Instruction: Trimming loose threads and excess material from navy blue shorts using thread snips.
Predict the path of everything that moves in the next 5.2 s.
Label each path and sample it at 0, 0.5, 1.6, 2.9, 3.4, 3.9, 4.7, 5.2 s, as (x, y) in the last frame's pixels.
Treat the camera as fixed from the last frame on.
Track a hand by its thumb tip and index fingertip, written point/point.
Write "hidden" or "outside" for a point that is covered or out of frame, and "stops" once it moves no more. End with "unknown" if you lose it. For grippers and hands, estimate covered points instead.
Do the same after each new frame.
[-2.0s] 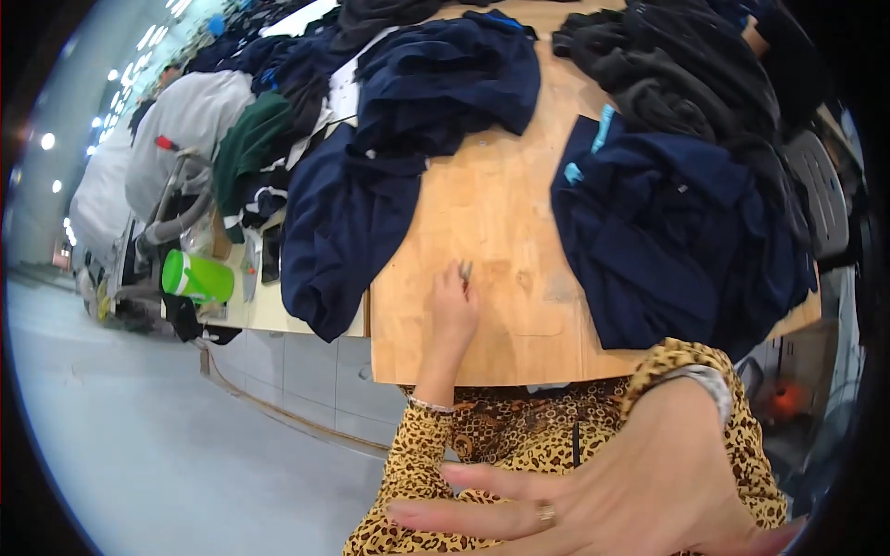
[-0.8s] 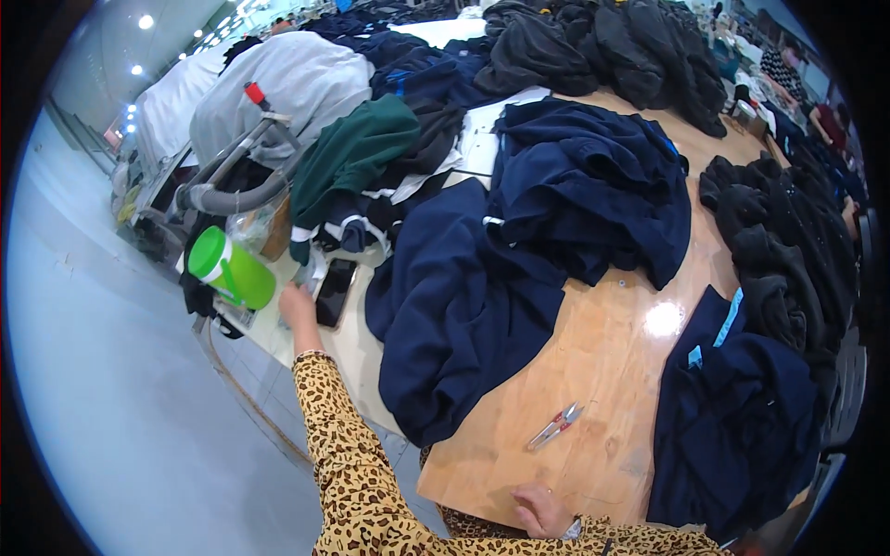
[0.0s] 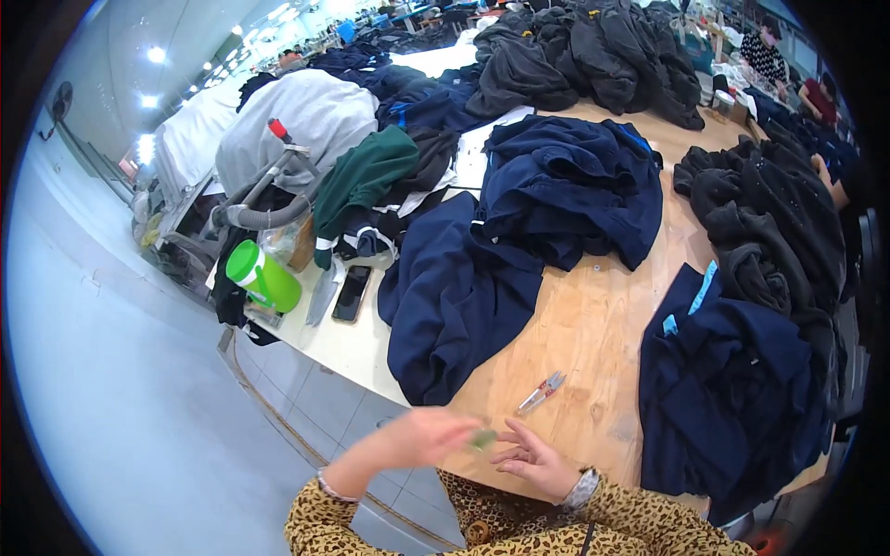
small clear bottle: (481, 439) (566, 475) hidden hidden hidden hidden (599, 466) (583, 454)
orange bottle cap: hidden (547, 476) (518, 483) (506, 458) (510, 457) (507, 457) (605, 509) (593, 494)
left hand: (464, 433)/(474, 415) (552, 468)/(550, 449) (526, 450)/(519, 452) (506, 437)/(500, 435) (505, 438)/(499, 435) (504, 437)/(499, 435) (573, 464)/(569, 455) (567, 455)/(571, 444)
right hand: (510, 456)/(505, 436) (555, 471)/(553, 455) outside unknown

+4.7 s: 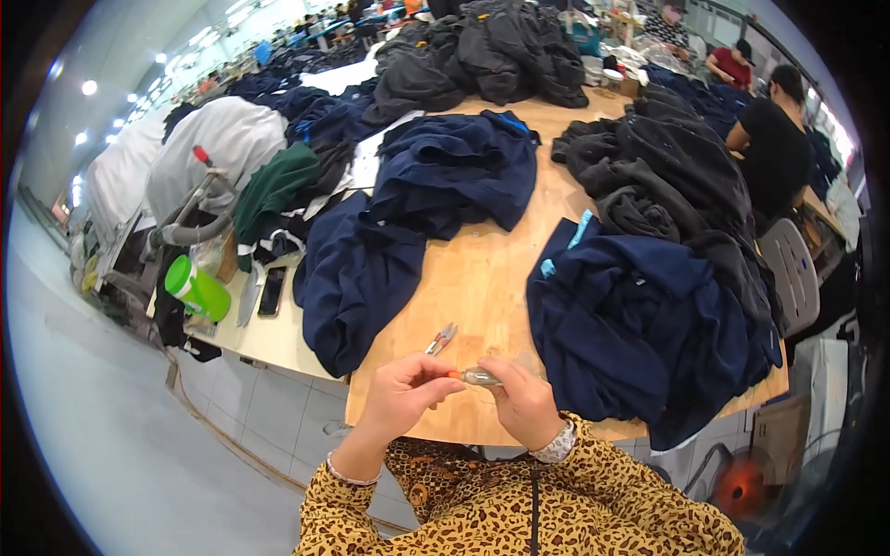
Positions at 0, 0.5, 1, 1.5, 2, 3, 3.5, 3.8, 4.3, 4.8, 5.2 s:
metal thread snips: (441, 341) (441, 341) (441, 341) (441, 341) (441, 341) (441, 341) (441, 341) (440, 345) (457, 388) (449, 403) (451, 401)
small clear bottle: (481, 377) (478, 377) (474, 375) (470, 371) (456, 396) (249, 298) (258, 289) stops
orange bottle cap: (455, 375) (446, 367) (438, 360) (431, 354) hidden hidden hidden (257, 304) stops
navy shorts with white stripes: (642, 317) (642, 317) (642, 317) (642, 317) (642, 317) (642, 317) (642, 317) (642, 317) (650, 318) (678, 181) (729, 168)
left hand: (458, 378)/(453, 373) (457, 378)/(458, 367) (449, 369)/(450, 364) (449, 362)/(447, 356) (433, 383)/(434, 372) (246, 311)/(234, 305) (431, 346)/(429, 328) (436, 357)/(432, 340) (465, 395)/(464, 390) stops
right hand: (488, 381)/(485, 361) (474, 386)/(470, 371) (467, 383)/(467, 366) (468, 376)/(467, 360) (456, 396)/(445, 370) (457, 402)/(456, 379) (454, 389)/(456, 376) (558, 382)/(562, 375) (586, 295)/(602, 275) (723, 154)/(717, 121) unknown

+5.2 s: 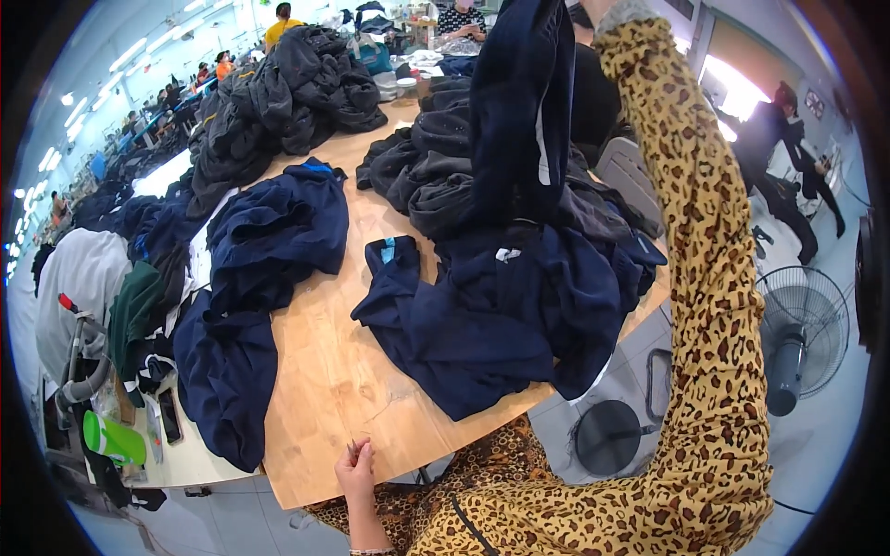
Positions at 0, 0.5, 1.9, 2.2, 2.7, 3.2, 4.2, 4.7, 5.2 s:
metal thread snips: (353, 452) (326, 451) (308, 460) (306, 466) (304, 475) (315, 450) (436, 441) (425, 430) (414, 419)
navy shorts with white stripes: (521, 118) (467, 173) (371, 354) (387, 350) (389, 349) (406, 348) stops
left hand: (366, 445)/(366, 440) (345, 429)/(320, 410) (321, 449)/(323, 450) (323, 469)/(311, 460) (313, 463)/(317, 465) (326, 439)/(329, 443) (430, 436)/(429, 429) (437, 409)/(429, 400) (431, 399)/(432, 402)
right hand: outside outside (354, 303)/(335, 276) (412, 422)/(408, 414) (432, 371)/(424, 376) (456, 344)/(437, 360) (454, 373)/(452, 346) (449, 386)/(441, 366) (450, 391)/(447, 364)

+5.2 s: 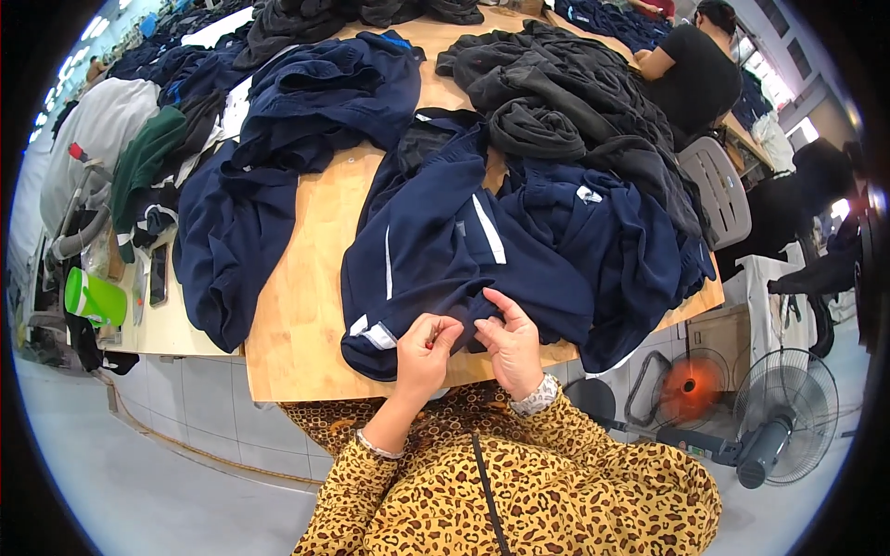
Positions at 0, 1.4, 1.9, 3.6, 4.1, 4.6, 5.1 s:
left hand: (456, 324)/(456, 326) (454, 320)/(451, 324) (445, 330)/(440, 318) (460, 325)/(455, 323) (457, 331)/(457, 324) (453, 350)/(451, 344) (451, 334)/(448, 327)

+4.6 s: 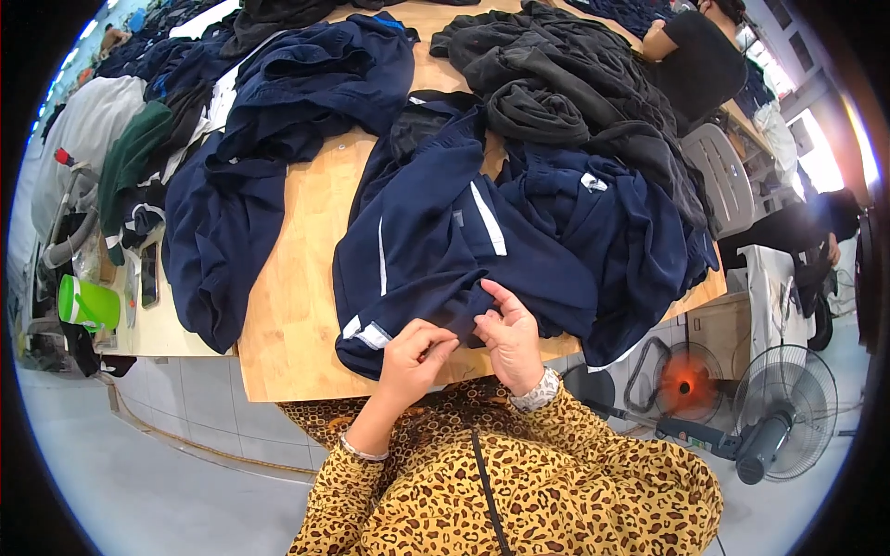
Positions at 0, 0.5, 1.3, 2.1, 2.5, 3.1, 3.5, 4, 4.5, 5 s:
left hand: (454, 344)/(452, 337) (452, 327)/(448, 320) (450, 321)/(447, 316) (466, 338)/(457, 312) (460, 337)/(452, 314) (462, 341)/(461, 335) (441, 315)/(438, 312) (456, 322)/(452, 316) (456, 327)/(455, 323) (453, 324)/(446, 303)
right hand: (475, 315)/(482, 282) (472, 323)/(478, 282) (468, 323)/(473, 283) (471, 321)/(476, 282) (475, 322)/(484, 281) (478, 321)/(485, 278) (471, 327)/(475, 285) (469, 326)/(476, 284) (466, 334)/(458, 297) (474, 314)/(466, 296)

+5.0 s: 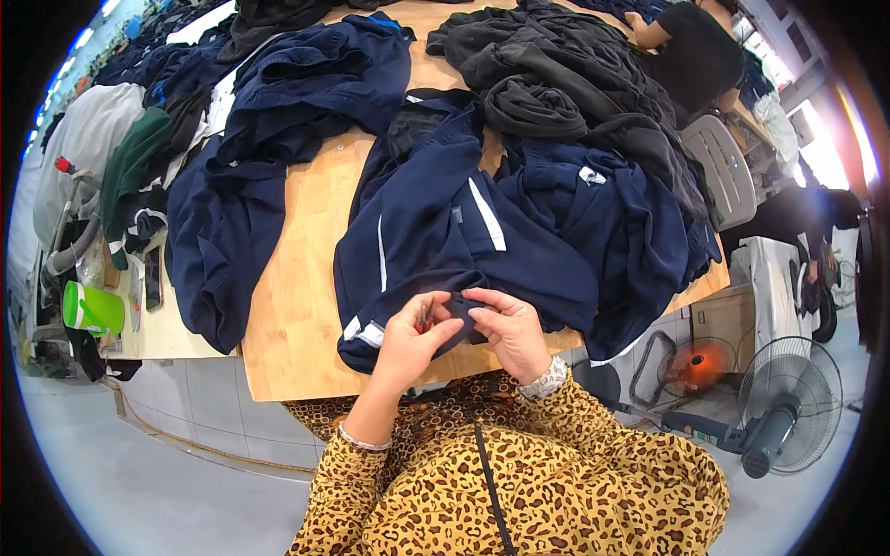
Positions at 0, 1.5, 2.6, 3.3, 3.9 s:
metal thread snips: (426, 317) (454, 313) (414, 320) (436, 318) (455, 317)
right hand: (476, 308)/(468, 290) (479, 306)/(478, 281) (485, 307)/(491, 273) (470, 313)/(467, 306) (480, 299)/(474, 299)

